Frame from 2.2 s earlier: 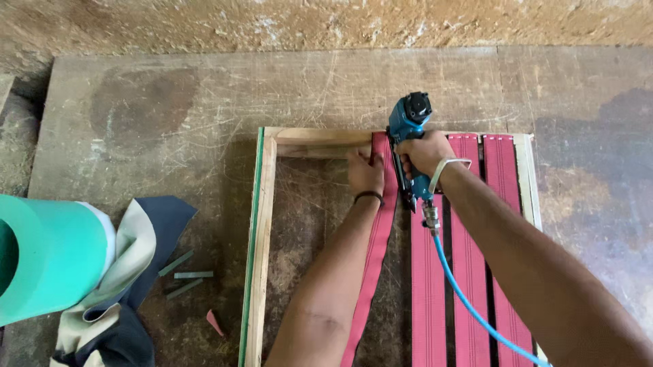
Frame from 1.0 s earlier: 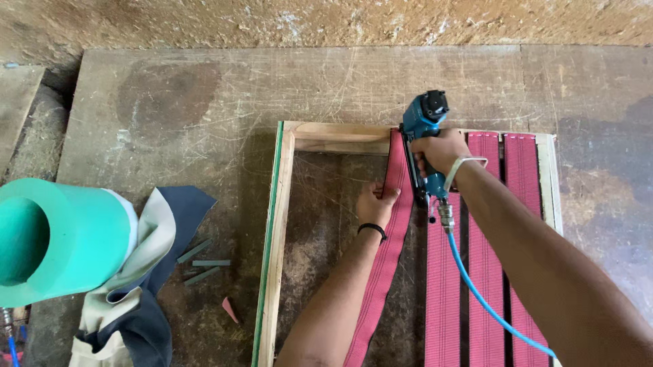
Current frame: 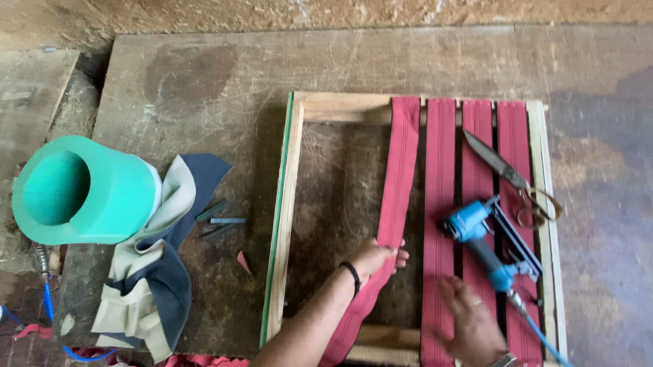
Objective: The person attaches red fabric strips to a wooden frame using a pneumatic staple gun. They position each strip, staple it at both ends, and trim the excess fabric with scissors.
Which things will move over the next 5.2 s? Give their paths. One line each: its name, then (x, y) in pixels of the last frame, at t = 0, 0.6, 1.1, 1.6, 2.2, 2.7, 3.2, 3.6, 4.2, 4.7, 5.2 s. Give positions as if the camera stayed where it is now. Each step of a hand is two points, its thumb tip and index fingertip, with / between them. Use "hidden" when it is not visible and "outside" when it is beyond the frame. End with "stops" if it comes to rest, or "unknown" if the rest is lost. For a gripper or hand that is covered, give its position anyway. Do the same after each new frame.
blue pneumatic staple gun: (486, 240) (486, 240) (486, 240) (486, 240) (486, 240) (486, 240) (486, 240) (486, 240) (486, 240) (477, 206) outside
red webbing strip: (394, 219) (399, 216) (397, 238) (382, 245) (386, 240) (385, 239) (385, 216) (379, 214) (377, 191) (392, 195) (396, 196)
left hand: (394, 247)/(402, 243) (411, 261)/(420, 265) (405, 332)/(414, 348) (399, 352)/(403, 366) (393, 348)/(402, 362) (393, 350)/(401, 360) (388, 329)/(393, 338) (381, 323)/(384, 334) (380, 313)/(382, 319) (391, 322)/(389, 327) (404, 331)/(403, 342)
right hand: (429, 328)/(440, 275) (411, 356)/(426, 296) (408, 341)/(420, 296) (417, 309)/(416, 272) (405, 340)/(419, 281) (401, 335)/(416, 280) (403, 343)/(415, 283) (397, 347)/(416, 284) (438, 325)/(451, 283) (459, 242)/(491, 200) outside

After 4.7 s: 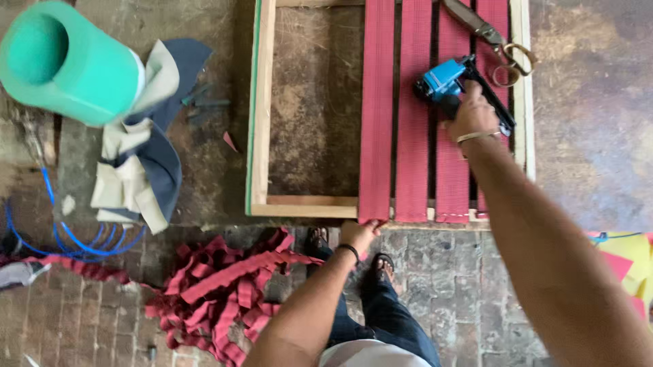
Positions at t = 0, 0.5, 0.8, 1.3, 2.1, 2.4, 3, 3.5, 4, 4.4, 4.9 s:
blue pneumatic staple gun: (457, 92) (415, 244) (413, 246) (399, 241) (405, 238) (393, 241) (481, 158) (481, 151) stops
large scissors with brass handles: (490, 35) (490, 35) (490, 35) (490, 35) (490, 35) (490, 35) (490, 35) (490, 35) (473, 85) (456, 229) (425, 224)
red webbing strip: (377, 102) (366, 83) (370, 86) (371, 83) (364, 82) (374, 88) (371, 82) (398, 80) (393, 84) (378, 107) (364, 121)
left hand: (374, 222)/(373, 227) (386, 229)/(385, 238) (392, 232)/(390, 244) (391, 232)/(389, 246) (397, 227)/(398, 240) (395, 233)/(395, 243) (385, 235)/(392, 237) (368, 240)/(365, 247) (372, 239)/(366, 239) (371, 237)/(368, 235) (372, 235)/(370, 234)
right hand: (438, 133)/(472, 87) (406, 263)/(416, 271) (404, 263)/(412, 278) (390, 259)/(400, 271) (398, 258)/(406, 277) (389, 262)/(399, 277) (472, 183)/(484, 149) (488, 82)/(497, 65) (495, 115)/(487, 125) (480, 245)/(488, 242) (450, 241)/(459, 231)

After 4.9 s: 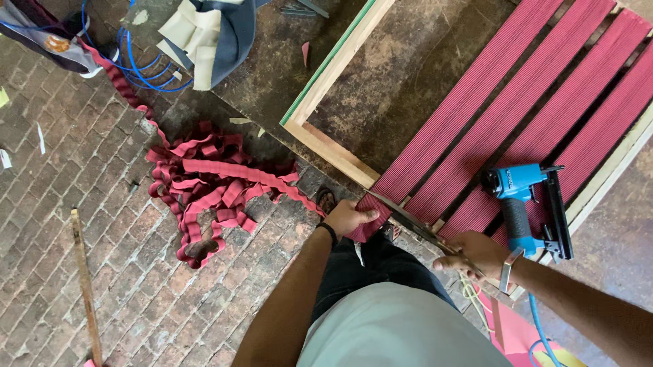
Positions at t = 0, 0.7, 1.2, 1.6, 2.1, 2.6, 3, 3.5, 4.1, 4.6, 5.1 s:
large scissors with brass handles: (428, 236) (410, 223) (485, 157) (598, 91) (619, 104) stops
red webbing strip: (457, 102) (463, 102) (492, 113) stops
red webbing strip: hidden hidden (321, 233) (342, 230) (442, 185) (567, 145) (444, 106) (438, 82) (449, 62) (450, 71) (441, 82)
left hand: (376, 214)/(375, 212) (375, 217)/(374, 211) (341, 232)/(341, 228) (358, 228)/(360, 226) (427, 221)/(400, 176) (368, 238)/(359, 210) (321, 83)/(296, 39) outside outside outside outside
right hand: (436, 268)/(450, 267) (417, 254)/(435, 253) (487, 183)/(479, 177) (581, 134)/(591, 120) (442, 185)/(443, 199) outside (567, 8)/(558, 20) (511, 7)/(529, 6) outside outside (518, 184)/(530, 193)

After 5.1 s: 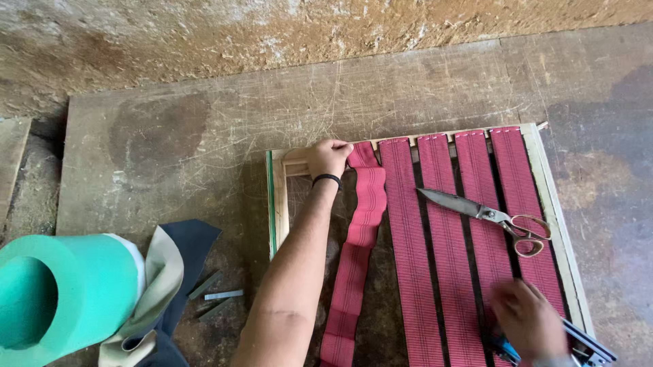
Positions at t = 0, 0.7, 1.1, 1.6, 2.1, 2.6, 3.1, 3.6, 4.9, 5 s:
blue pneumatic staple gun: (546, 349) (477, 280) (390, 157) (381, 153) (380, 160) (369, 158) (359, 160) (455, 247) (502, 322) (502, 322)
red webbing strip: (355, 255) (355, 256) (353, 262) (356, 261) (355, 268) (352, 270) (358, 269) (371, 263) (387, 311) (383, 298)
left hand: (349, 146)/(344, 146) (353, 142)/(347, 142) (351, 145)/(347, 144) (354, 143)/(348, 142) (352, 146)/(348, 143) (345, 146)/(330, 144) (358, 186)/(343, 184) (381, 258)/(392, 255) (401, 329)/(407, 320) (402, 330)/(394, 319)
right hand: (486, 298)/(500, 294) (456, 288)/(465, 283) (382, 158)/(386, 163) (377, 158)/(380, 162) (375, 160)/(376, 166) (364, 162)/(368, 167) (354, 159)/(357, 165) (441, 252)/(449, 236) outside/(425, 362) outside/(428, 361)

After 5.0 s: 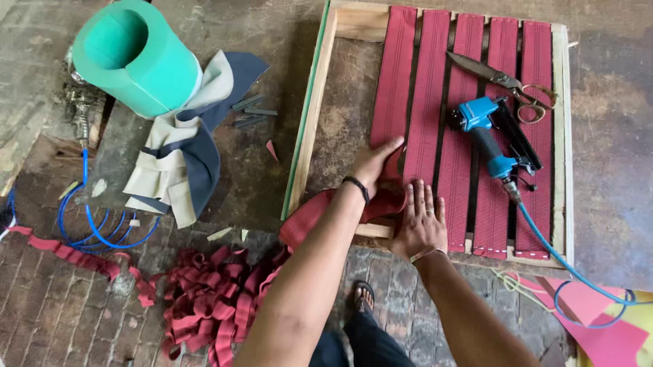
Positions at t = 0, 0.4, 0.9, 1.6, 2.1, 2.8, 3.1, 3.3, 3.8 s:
blue pneumatic staple gun: (491, 134) (491, 134) (491, 134) (491, 134) (484, 113) (408, 269) (407, 258) (395, 254) (381, 252)
red webbing strip: (391, 120) (383, 132) (383, 135) (379, 109) (377, 114) (378, 131) (386, 127) (389, 129) (396, 129)
left hand: (400, 144)/(394, 151) (385, 251)/(382, 257) (370, 265)/(369, 278) (368, 240)/(360, 237) (373, 246)/(364, 227) (370, 242)/(381, 229) (380, 246)/(388, 231) (385, 246)/(389, 231) (392, 247)/(392, 230)
right hand: (386, 235)/(414, 192) (410, 228)/(415, 191) (392, 239)/(412, 186) (381, 247)/(408, 185) (463, 149)/(495, 109) (398, 283)/(406, 296) (398, 277)/(404, 280) (388, 271)/(399, 282) (376, 270)/(389, 274)

